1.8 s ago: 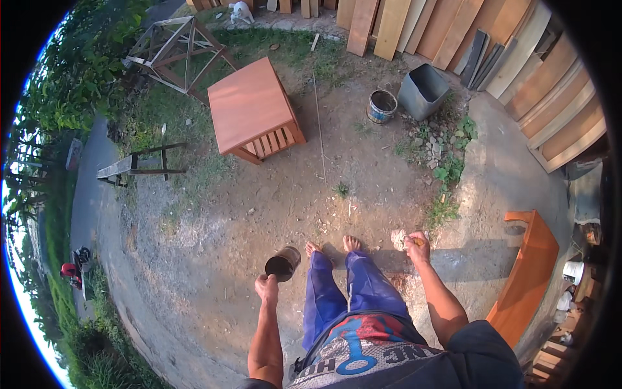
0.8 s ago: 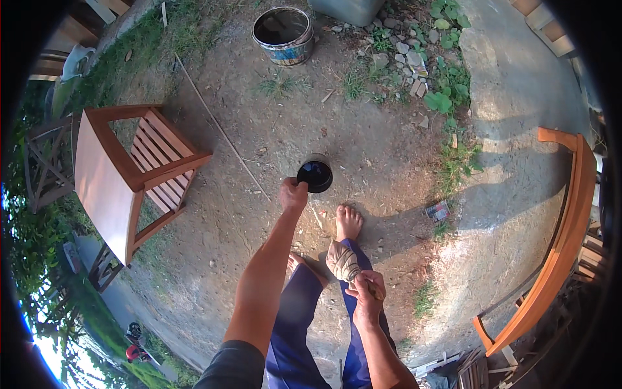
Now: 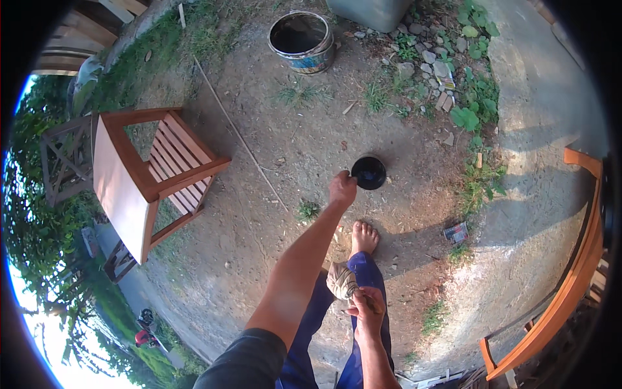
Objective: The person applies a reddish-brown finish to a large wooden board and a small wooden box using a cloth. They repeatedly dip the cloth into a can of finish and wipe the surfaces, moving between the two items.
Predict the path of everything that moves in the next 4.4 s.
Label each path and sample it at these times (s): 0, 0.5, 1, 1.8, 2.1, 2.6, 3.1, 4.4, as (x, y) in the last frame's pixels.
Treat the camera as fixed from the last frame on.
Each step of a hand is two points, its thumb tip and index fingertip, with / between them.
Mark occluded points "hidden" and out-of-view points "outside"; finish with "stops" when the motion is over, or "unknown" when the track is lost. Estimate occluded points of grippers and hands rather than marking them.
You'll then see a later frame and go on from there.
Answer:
cloth-wrapped brush: (345, 284) (338, 274) (299, 227) (191, 97) (200, 89) hidden hidden hidden
small square wooden table with slatted shelf: (141, 180) (141, 180) (141, 180) (141, 180) (141, 180) (142, 175) (130, 224) (257, 372)
left hand: (351, 179)/(345, 174) (283, 239)/(289, 245) (217, 318)/(229, 319) (140, 249)/(151, 244) (136, 231)/(150, 225) (119, 219)/(138, 211) (126, 280)/(139, 264) (294, 385)/(284, 371)
right hand: (354, 293)/(358, 291) (355, 279)/(361, 277) (302, 224)/(314, 220) (171, 99)/(197, 78) (181, 87)/(210, 74) (151, 95)/(159, 103) (108, 143)/(116, 139) (211, 365)/(214, 361)

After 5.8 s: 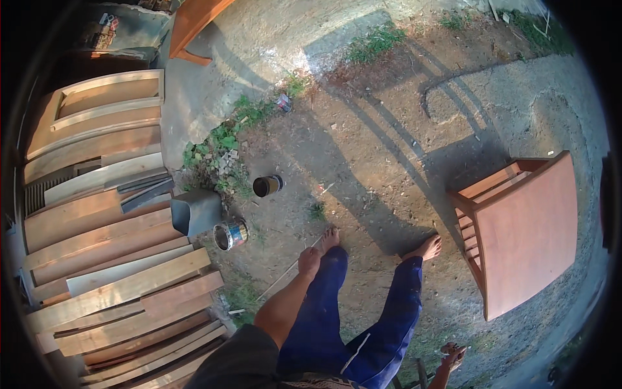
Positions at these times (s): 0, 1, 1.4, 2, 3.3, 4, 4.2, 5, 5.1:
cloth-wrapped brush: (455, 351) (264, 186) (265, 184) (266, 183) (283, 179) (290, 179) (323, 189) (478, 264) (478, 259)
left hand: (315, 248)/(316, 252) (276, 211)/(278, 211) (273, 199)/(275, 200) (277, 193)/(281, 196) (287, 219)/(293, 221) (287, 243)/(291, 246) (282, 250)/(287, 251) (366, 273)/(370, 259) (368, 267)/(371, 253)
right hand: (465, 345)/(463, 346) (266, 187)/(268, 182) (263, 183)/(268, 178) (265, 183)/(269, 179) (301, 173)/(290, 180) (314, 189)/(302, 189) (354, 211)/(342, 208) (474, 288)/(475, 283) (474, 284)/(475, 280)

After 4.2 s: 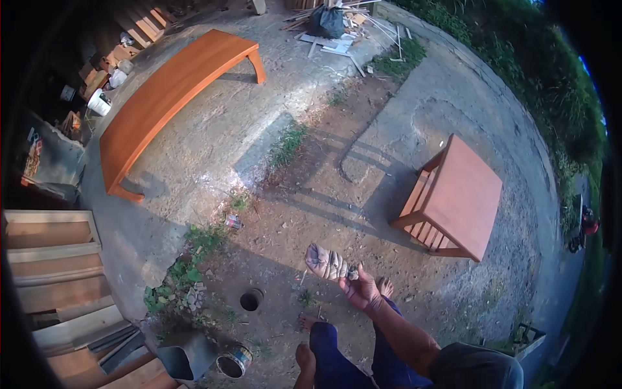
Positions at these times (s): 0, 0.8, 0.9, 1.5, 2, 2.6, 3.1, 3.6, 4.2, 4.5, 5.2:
cloth-wrapped brush: (332, 265) (448, 246) (446, 243) (458, 231) (425, 207) (448, 162) (449, 176) (463, 137) (438, 179) (439, 211) (436, 235)
left hand: (304, 343)/(307, 344) (384, 312)/(379, 302) (383, 307)/(376, 299) (383, 296)/(378, 290) (391, 291)/(387, 283) (402, 287)/(396, 287) (414, 249)/(418, 258) (391, 277)/(394, 283) (383, 292)/(386, 296) (378, 284)/(379, 288) (377, 297)/(376, 300)
right hand: (362, 266)/(353, 270) (457, 258)/(455, 257) (455, 256)/(454, 255) (477, 229)/(471, 229) (422, 190)/(427, 198) (441, 151)/(446, 155) (443, 161)/(449, 166) (454, 127)/(459, 127) (435, 179)/(438, 179) (427, 228)/(426, 224) (439, 260)/(438, 253)

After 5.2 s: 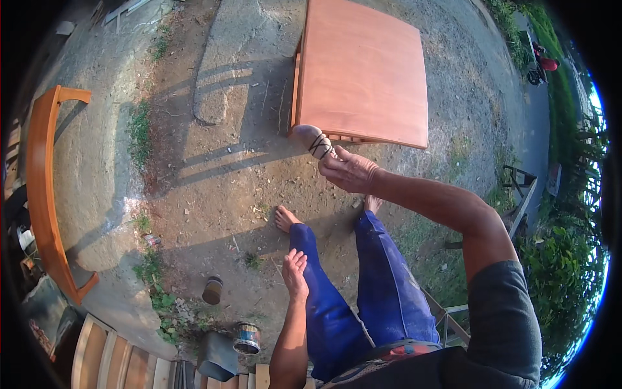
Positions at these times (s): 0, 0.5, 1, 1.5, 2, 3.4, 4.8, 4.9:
cloth-wrapped brush: (318, 144) (388, 154) (422, 162) (437, 155) (424, 124) (405, 143) (404, 26) (397, 26)
left hand: (286, 257)/(295, 249) (304, 252)/(309, 248) (325, 249)/(327, 248) (351, 217)/(353, 217) (333, 198)/(338, 200) (356, 200)/(357, 207) (435, 222)/(435, 224) (440, 215)/(439, 220)
right hand: (340, 177)/(334, 168) (401, 186)/(397, 177) (429, 192)/(427, 186) (450, 150)/(444, 154) (433, 113)/(430, 120) (417, 145)/(414, 146) (396, 10)/(400, 17) (384, 10)/(389, 16)

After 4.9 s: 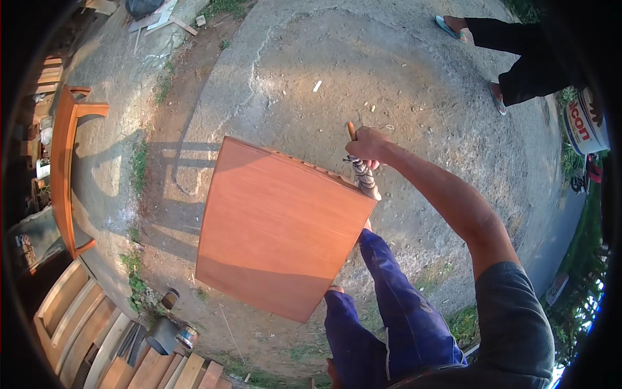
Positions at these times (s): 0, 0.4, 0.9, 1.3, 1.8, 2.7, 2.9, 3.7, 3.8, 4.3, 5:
cloth-wrapped brush: (363, 175) (252, 126) (260, 128) (381, 177) (288, 150) (251, 344) (243, 341) (160, 312) (157, 311) (165, 300) (167, 293)
left hand: (331, 351)/(336, 350) (337, 342)/(342, 344) (341, 347)/(345, 350) (337, 351)/(339, 354) (352, 352)/(354, 355) (302, 356)/(301, 349) (297, 358)/(297, 352) (232, 346)/(227, 342) (227, 343)/(224, 339) (213, 345)/(212, 341) (210, 344)/(210, 340)
right hand: (355, 146)/(364, 153) (249, 98)/(254, 106) (283, 103)/(278, 110) (395, 153)/(393, 163) (273, 123)/(283, 127) (258, 342)/(259, 336) (248, 341)/(248, 336) (159, 311)/(159, 307) (155, 310)/(155, 307) (163, 300)/(163, 296) (166, 294)/(166, 291)

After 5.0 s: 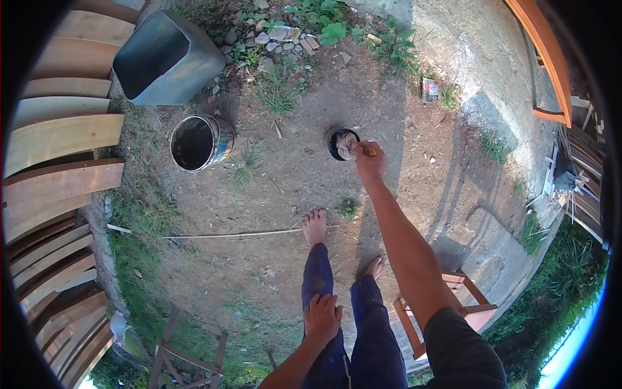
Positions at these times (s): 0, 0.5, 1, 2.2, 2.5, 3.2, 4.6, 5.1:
cloth-wrapped brush: (350, 147) (353, 161) (385, 193) (457, 318) (441, 335) (409, 372) (469, 319) (427, 356)
left hand: (338, 309)/(333, 299) (329, 310)/(324, 300) (318, 301)/(312, 288) (389, 312)/(397, 295) (403, 305)/(410, 288) (427, 287)/(416, 276) (445, 287)/(441, 302) (436, 290)/(428, 297)
right hand: (349, 146)/(354, 147) (362, 157)/(364, 159) (399, 217)/(390, 212) (450, 328)/(446, 324) (435, 344)/(431, 341) (406, 376)/(404, 377) (463, 329)/(460, 326) (423, 361)/(421, 360)

